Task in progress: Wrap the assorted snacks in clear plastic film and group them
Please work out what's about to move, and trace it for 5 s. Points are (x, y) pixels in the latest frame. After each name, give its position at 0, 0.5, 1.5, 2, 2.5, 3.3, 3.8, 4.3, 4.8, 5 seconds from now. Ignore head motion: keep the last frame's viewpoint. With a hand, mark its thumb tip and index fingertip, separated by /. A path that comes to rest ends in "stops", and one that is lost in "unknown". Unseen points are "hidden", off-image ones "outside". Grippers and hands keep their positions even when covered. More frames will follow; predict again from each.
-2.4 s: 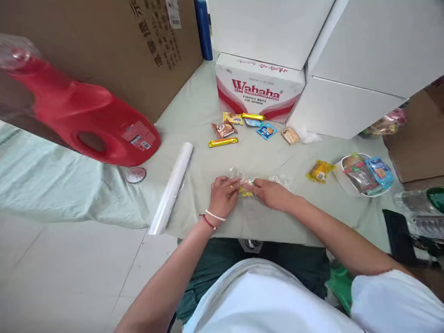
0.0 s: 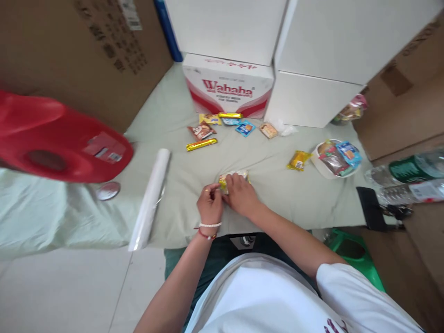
yellow snack wrapped in clear film: (228, 181) (234, 188) (333, 116) (367, 91) (328, 144) hidden hidden hidden (333, 126) (333, 126)
white bowl of snack packets: (336, 158) (336, 158) (336, 158) (336, 158) (336, 158) (337, 158) (335, 153) (318, 131) stops
left hand: (215, 190)/(219, 186) (241, 200)/(231, 186) unknown
right hand: (222, 192)/(226, 180) (246, 188)/(241, 188) unknown

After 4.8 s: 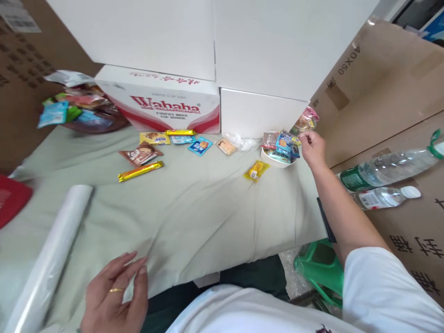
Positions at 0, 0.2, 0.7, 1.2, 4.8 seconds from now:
translucent pink bowl: (94, 116) (94, 116) (93, 113) (98, 133) (278, 199)
left hand: (146, 269)/(148, 260) (103, 280)/(119, 262) (108, 124)/(88, 118) (107, 157)/(105, 158) (72, 129)/(78, 128)
right hand: (302, 131)/(299, 136) (284, 166)/(282, 166) unknown

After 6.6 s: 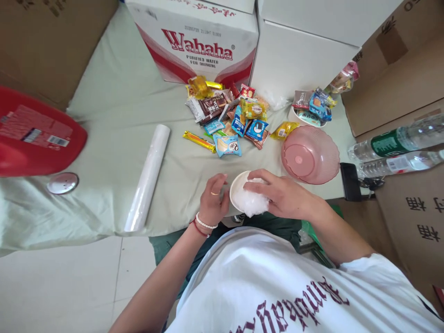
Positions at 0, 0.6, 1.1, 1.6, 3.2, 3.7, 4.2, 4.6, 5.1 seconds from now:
white bowl of snack packets: (311, 108) (311, 108) (311, 108) (311, 108) (340, 83) hidden hidden hidden hidden
translucent pink bowl: (310, 154) (310, 154) (310, 154) (310, 154) (310, 154) (310, 154) (310, 154) (310, 158) (305, 124)
white paper cup: (243, 191) (241, 191) (241, 191) (241, 191) (241, 191) (241, 191) (241, 191) (242, 192) (210, 188)
crumpled wad of plastic film: (253, 198) (286, 79) (283, 91) (293, 91) stops
yellow cake packet: (284, 130) (284, 130) (284, 130) (284, 130) (284, 130) (284, 130) (284, 130) (284, 130) (275, 114)
left hand: (227, 191)/(229, 176) (210, 208)/(218, 200) (212, 207)/(217, 198) (213, 198)/(214, 185) unknown
right hand: (264, 199)/(245, 186) (282, 81)/(290, 74) (288, 90)/(297, 79) (339, 157)/(331, 158) (323, 97)/(321, 97) unknown

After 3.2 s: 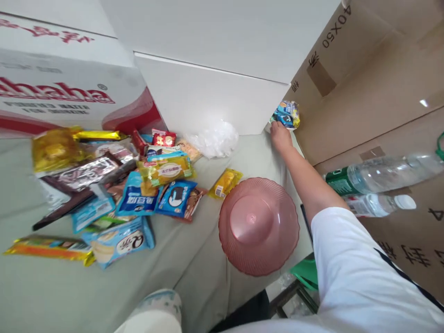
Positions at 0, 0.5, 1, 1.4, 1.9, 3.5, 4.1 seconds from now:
translucent pink bowl: (259, 227) (259, 227) (259, 227) (267, 215) (254, 169) (252, 185) (252, 185)
white paper cup: (154, 316) (154, 316) (154, 316) (159, 322) outside hidden hidden
crumpled wad of plastic film: (218, 139) (218, 139) (218, 139) (218, 139) (218, 139) (218, 139) (192, 137)
yellow cake packet: (225, 183) (225, 183) (225, 183) (225, 183) (210, 165) (207, 172) (207, 172)

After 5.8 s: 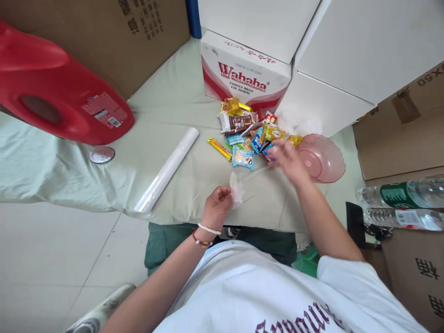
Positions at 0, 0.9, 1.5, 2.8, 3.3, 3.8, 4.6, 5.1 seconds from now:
sheet of clear plastic film: (237, 191) (254, 192) (242, 191) (241, 190) (241, 194) (239, 201) (257, 195) (251, 197)
left hand: (237, 193)/(231, 194) (234, 187)/(230, 186) (230, 184)/(232, 190) (228, 201)/(224, 192) (201, 182)/(201, 186) (204, 203)/(195, 200) (231, 190)/(231, 184) (210, 207)/(210, 197)

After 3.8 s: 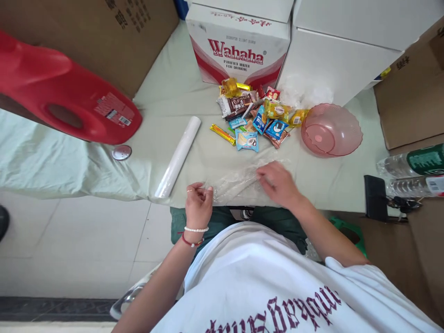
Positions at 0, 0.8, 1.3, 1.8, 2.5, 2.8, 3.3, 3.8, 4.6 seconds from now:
sheet of clear plastic film: (243, 181) (262, 175) (256, 178) (269, 179) (257, 173) (258, 180) (256, 184) (250, 183) (252, 186)
light blue snack packet: (247, 140) (247, 140) (247, 140) (247, 140) (247, 140) (247, 140) (245, 143) (253, 167) (254, 176)
left hand: (212, 187)/(204, 185) (236, 173)/(236, 168) (219, 190)/(218, 182) (264, 183)/(268, 176) (233, 183)/(231, 165) (234, 195)/(233, 172) (235, 197)/(229, 169) (236, 196)/(229, 168) (221, 192)/(225, 171)
right hand: (258, 178)/(251, 176) (239, 191)/(230, 181) (255, 176)/(249, 171) (239, 194)/(231, 186) (247, 195)/(238, 191) (284, 175)/(279, 175) (246, 143)/(247, 140) (259, 168)/(255, 164) (264, 191)/(260, 182)

